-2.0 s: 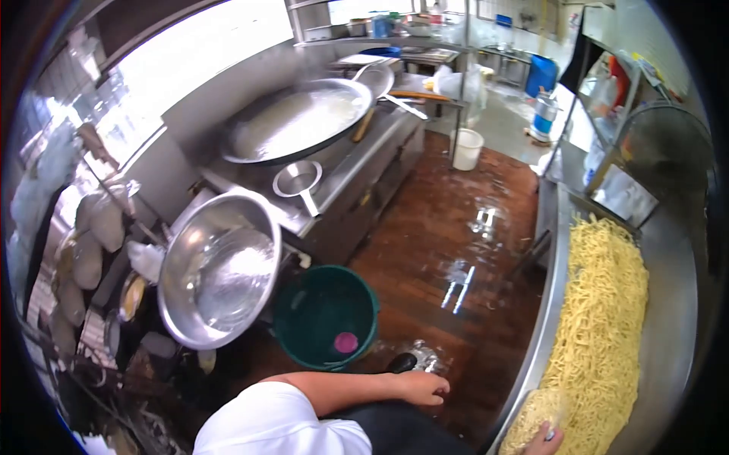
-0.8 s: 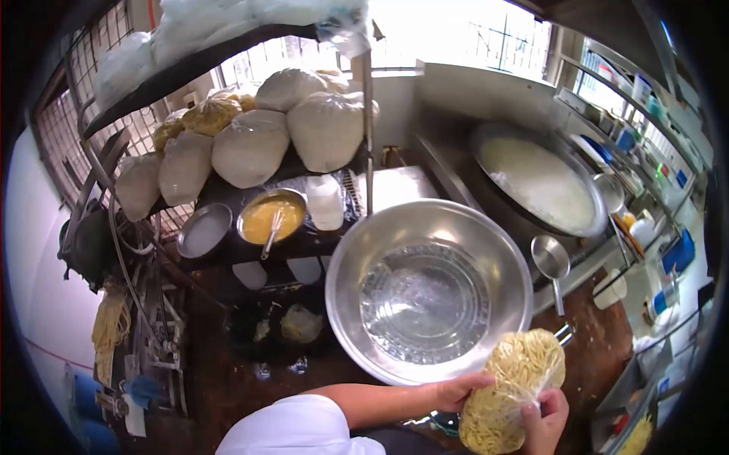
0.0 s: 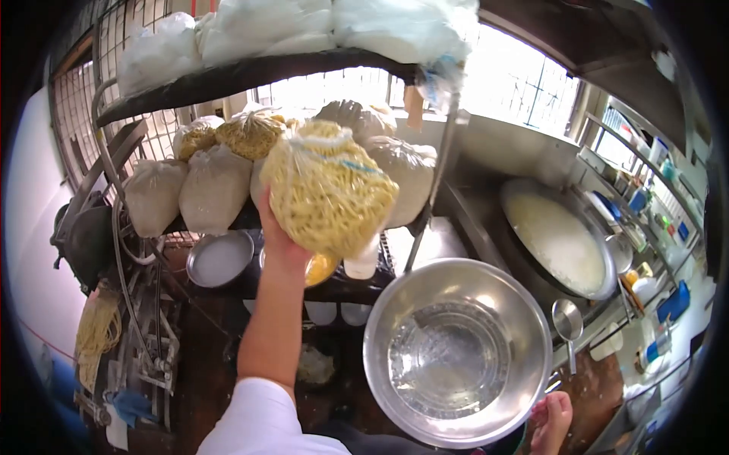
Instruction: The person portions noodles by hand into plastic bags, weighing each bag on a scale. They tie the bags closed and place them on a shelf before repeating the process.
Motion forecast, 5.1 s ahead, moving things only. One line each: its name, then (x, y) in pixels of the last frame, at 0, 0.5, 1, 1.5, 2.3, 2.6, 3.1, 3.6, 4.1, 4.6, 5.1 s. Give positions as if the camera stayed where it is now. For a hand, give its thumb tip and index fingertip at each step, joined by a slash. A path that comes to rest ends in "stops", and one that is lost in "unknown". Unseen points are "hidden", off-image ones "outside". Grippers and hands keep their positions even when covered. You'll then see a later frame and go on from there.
tied bag of yellow noodles: (328, 191) (307, 104) (302, 112) hidden hidden hidden hidden hidden hidden hidden hidden
left hand: (270, 177)/(306, 157) (276, 78)/(293, 80) (312, 103)/(306, 101) (327, 121)/(317, 99) outside outside (634, 427)/(634, 422) (650, 393)/(645, 391) (666, 314)/(664, 317) (651, 290)/(648, 290) (646, 285)/(644, 284)
right hand: (550, 394)/(548, 397) (486, 362)/(484, 368) (467, 360)/(470, 365) (483, 405)/(484, 408) unknown

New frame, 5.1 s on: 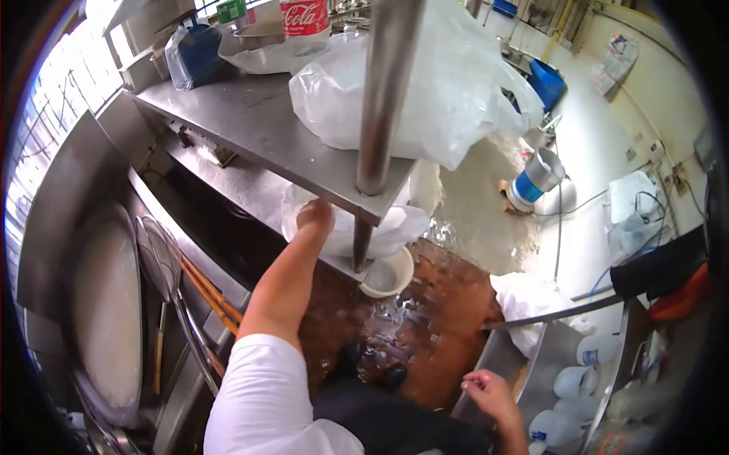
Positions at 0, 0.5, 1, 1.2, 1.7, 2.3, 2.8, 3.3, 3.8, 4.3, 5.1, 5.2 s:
clear plastic bag with blue print: hidden (245, 243) (350, 321) (404, 335) outside outside outside hidden hidden hidden hidden hidden
left hand: (327, 210)/(322, 210) (265, 208)/(277, 205) (340, 285)/(343, 280) (349, 301)/(366, 315) outside outside outside unknown
right hand: (464, 384)/(467, 379) (402, 350)/(405, 343) (419, 327)/(417, 313) (464, 354)/(469, 350) outside outside unknown

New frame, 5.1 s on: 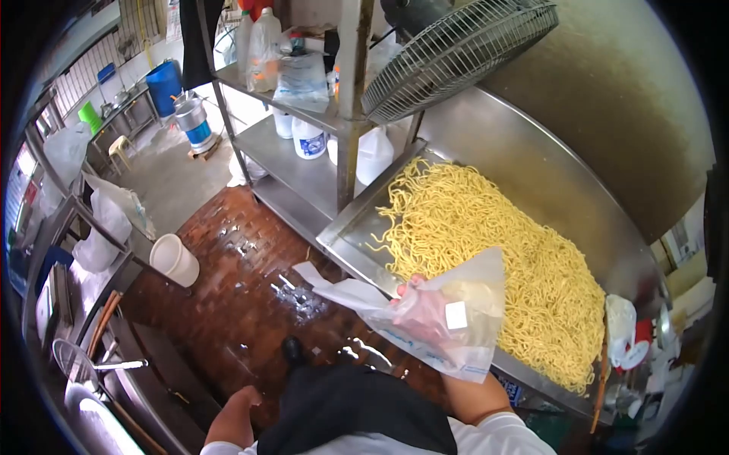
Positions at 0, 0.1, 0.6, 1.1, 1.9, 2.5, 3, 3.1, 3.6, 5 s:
clear plastic bag with blue print: (431, 315) (427, 312) (435, 324) (454, 327) (440, 314) (411, 322) (360, 298) (368, 288) (370, 275) (530, 309)
left hand: (264, 393)/(261, 392) (264, 377)/(264, 381) (334, 321)/(337, 298) (338, 314)/(348, 324) (341, 320)/(356, 330) (352, 298)/(372, 307) (352, 306)/(376, 299) (370, 310)/(385, 297) (327, 236)/(333, 242) (486, 272)/(497, 278)
right hand: (436, 285)/(412, 278) (431, 283)/(407, 275) (459, 291)/(420, 280) (462, 286)/(437, 281) (447, 283)/(432, 274) (429, 292)/(413, 287) (394, 310)/(404, 281) (372, 297)/(374, 271) (425, 283)/(430, 286) (508, 237)/(502, 222)

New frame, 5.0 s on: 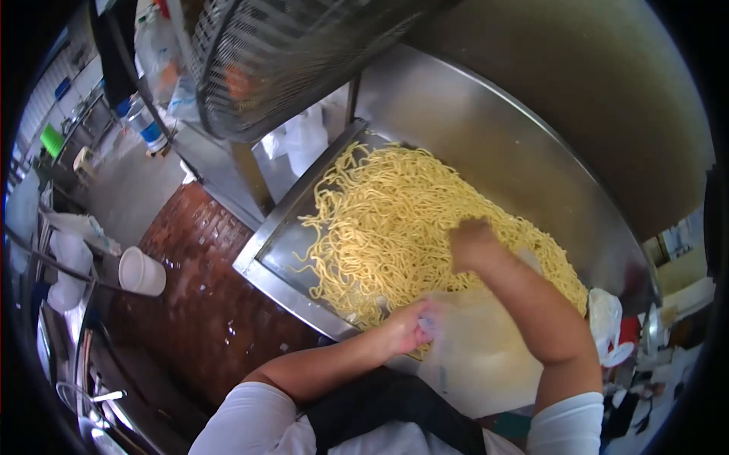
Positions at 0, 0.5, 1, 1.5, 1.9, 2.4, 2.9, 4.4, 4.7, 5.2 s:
clear plastic bag with blue print: (481, 347) (435, 343) (485, 332) (418, 324) (406, 323) (406, 329) (399, 325) (376, 320) stops
handful of yellow noodles: (456, 245) (380, 205) (490, 136) (423, 319) (407, 328) (403, 334) (391, 337) hidden hidden hidden
handful of yellow noodles: hidden hidden hidden hidden (406, 180) (420, 173) (408, 259) (391, 296) (384, 292) (385, 294)
left hand: (428, 300)/(442, 306) (390, 332)/(401, 323) (429, 297)/(446, 292) (401, 250)/(416, 240) (363, 268)/(369, 265) (361, 284)/(368, 287) (367, 256)/(375, 257) (307, 298)/(315, 302) (307, 308)/(313, 312) (311, 307)/(317, 310)
right hand: (457, 257)/(452, 235) (379, 215)/(396, 191) (504, 96)/(503, 88) (434, 281)/(436, 269) (420, 216)/(410, 179) (439, 168)/(440, 151) (419, 250)/(422, 247) (467, 214)/(466, 212) (470, 203)/(470, 198) (455, 178)/(455, 181)

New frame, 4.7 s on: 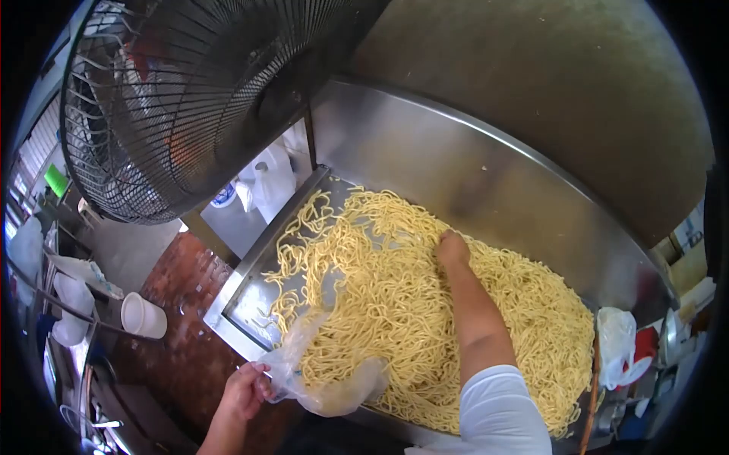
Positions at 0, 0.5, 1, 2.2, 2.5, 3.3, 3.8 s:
clear plastic bag with blue print: (328, 375) (327, 375) (325, 373) (327, 389) (350, 385) (365, 396) (339, 366)
handful of yellow noodles: (336, 350) (338, 352) (334, 353) (336, 368) (358, 362) (373, 369) hidden
clump of thick noodle strands: hidden hidden (408, 237) (699, 186) (694, 270) hidden hidden
left hand: (257, 365)/(264, 368) (262, 364)/(269, 366) (263, 370)/(270, 371) (287, 352)/(291, 362) (305, 348)/(309, 355) (306, 352)/(338, 348) (344, 377)/(372, 359)
right hand: (444, 242)/(445, 236) (418, 219)/(420, 221) (405, 235)/(414, 230) unknown

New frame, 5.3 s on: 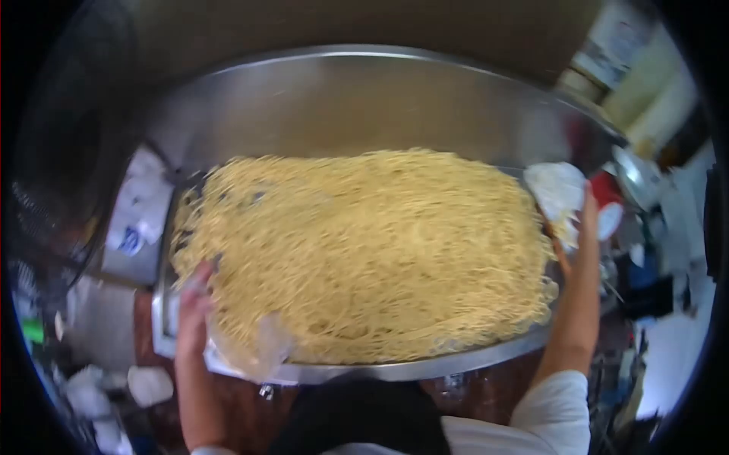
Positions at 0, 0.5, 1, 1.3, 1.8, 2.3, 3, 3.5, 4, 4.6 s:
clear plastic bag with blue print: (248, 339) (234, 338) (226, 353) (243, 350) (237, 355) (172, 380) (229, 337) (209, 354) (251, 356) (236, 358)
handful of yellow noodles: hidden (262, 273) (290, 239) (294, 254) (232, 326) (246, 355) (243, 353) hidden hidden hidden
handful of yellow noodles: hidden hidden hidden hidden hidden hidden (280, 275) (285, 279) (311, 268) (251, 303)
left hand: (196, 300)/(205, 268) (249, 288)/(249, 263) (255, 321)/(261, 309) (222, 328)/(226, 320) (215, 343)/(213, 339) (161, 337)/(185, 300) (272, 297)/(270, 282) (271, 341)/(275, 333) (239, 333)/(239, 328) (205, 357)/(200, 354)
right hand: (581, 185)/(580, 190) (305, 274)/(298, 229) (353, 153)/(343, 148) (416, 145)/(413, 143) (250, 270)/(245, 241) (229, 321)/(224, 311) (245, 353)/(242, 341) (306, 206)/(298, 199) (371, 180)/(385, 165) (350, 224)/(353, 204)

